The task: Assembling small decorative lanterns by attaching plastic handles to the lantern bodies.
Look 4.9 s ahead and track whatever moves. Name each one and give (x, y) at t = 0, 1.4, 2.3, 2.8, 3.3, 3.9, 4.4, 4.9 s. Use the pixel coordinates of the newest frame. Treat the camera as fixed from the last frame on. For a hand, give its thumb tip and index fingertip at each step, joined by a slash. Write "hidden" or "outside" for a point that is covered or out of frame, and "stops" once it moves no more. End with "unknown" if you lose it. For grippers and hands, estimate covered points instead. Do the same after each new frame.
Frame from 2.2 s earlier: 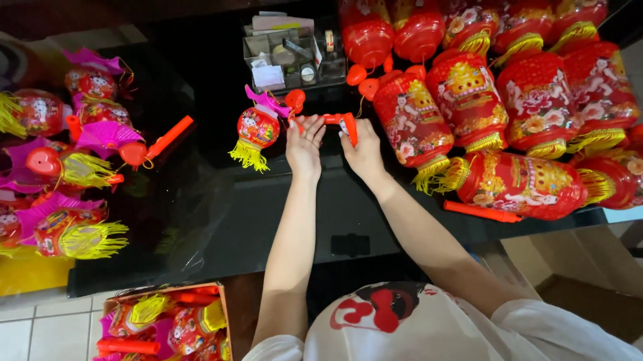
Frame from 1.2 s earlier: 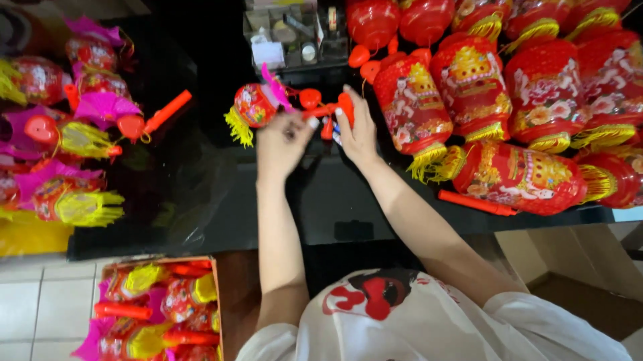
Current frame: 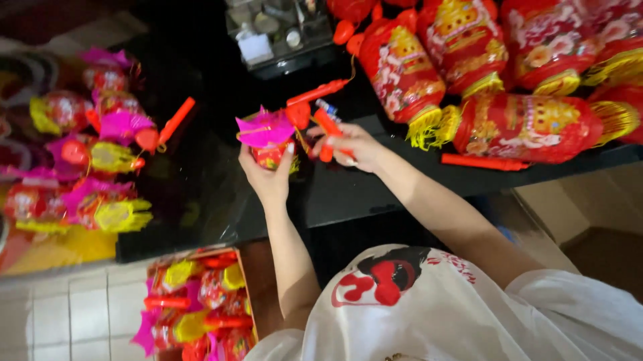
small round red lantern with pink top: (268, 143) (230, 139) stops
red plastic lantern handle: (333, 131) (331, 110) (323, 124) (319, 116) (316, 117) (315, 115) (316, 113) (320, 116)
left hand: (294, 150)/(249, 138) (322, 127)/(331, 122) (297, 110)/(301, 104) (295, 111)/(296, 98) (296, 110)/(295, 98) (300, 111)/(297, 97) (299, 108)/(296, 100) (303, 113)/(298, 95)
right hand: (329, 138)/(313, 133) (324, 115)/(324, 115) (318, 126)/(316, 121) (325, 120)/(326, 118) (324, 123)/(326, 124) (325, 120)/(326, 122) (323, 120)/(321, 110) (322, 127)/(326, 111)

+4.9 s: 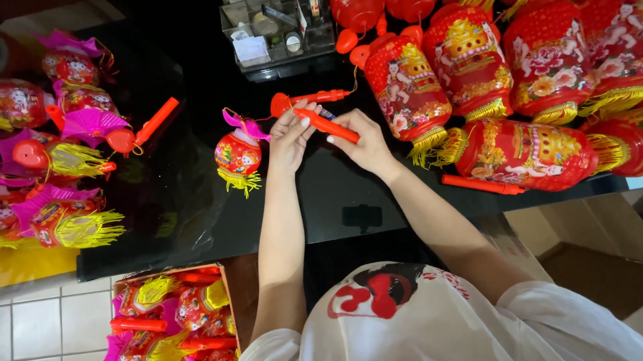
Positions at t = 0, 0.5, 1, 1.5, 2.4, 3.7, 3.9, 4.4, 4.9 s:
small round red lantern with pink top: (238, 153) (238, 153) (238, 153) (238, 153) (337, 177) (322, 179) (313, 182) (199, 295) (177, 343)
red plastic lantern handle: (328, 125) (328, 124) (325, 123) (323, 120) (366, 116) (345, 147) (368, 159) (216, 264) (185, 308)
left hand: (308, 120)/(303, 101) (309, 119)/(303, 102) (313, 119)/(306, 102) (320, 119)/(311, 100) (354, 200)/(323, 140) (314, 224)/(312, 171) (318, 219)/(272, 181) (201, 301)/(170, 316) (196, 341)/outside
right hand: (330, 137)/(335, 121) (334, 131)/(332, 120) (339, 122)/(328, 121) (339, 128)/(331, 129) (379, 115)/(355, 116) (354, 192)/(347, 176) (369, 173)/(364, 157) (217, 267)/(208, 250) (203, 315)/(180, 303)

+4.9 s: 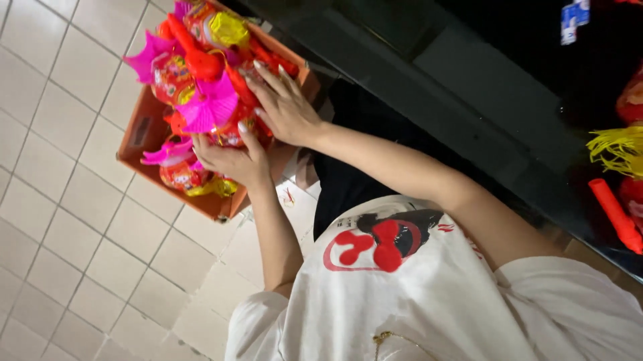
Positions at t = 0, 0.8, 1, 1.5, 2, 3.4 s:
small round red lantern with pink top: (219, 112) (258, 118) (259, 120) (264, 145) stops
red plastic lantern handle: (246, 88) (295, 121) (296, 119) hidden hidden hidden
red plastic lantern handle: hidden hidden hidden hidden outside (540, 56)
left hand: (242, 127)/(199, 132) (280, 122)/(240, 116) (289, 128)/(230, 117) outside outside outside
right hand: (256, 109)/(246, 78) (306, 141)/(314, 146) (302, 138)/(314, 139) (452, 49)/(454, 35) (506, 19)/outside (481, 56)/(505, 40)

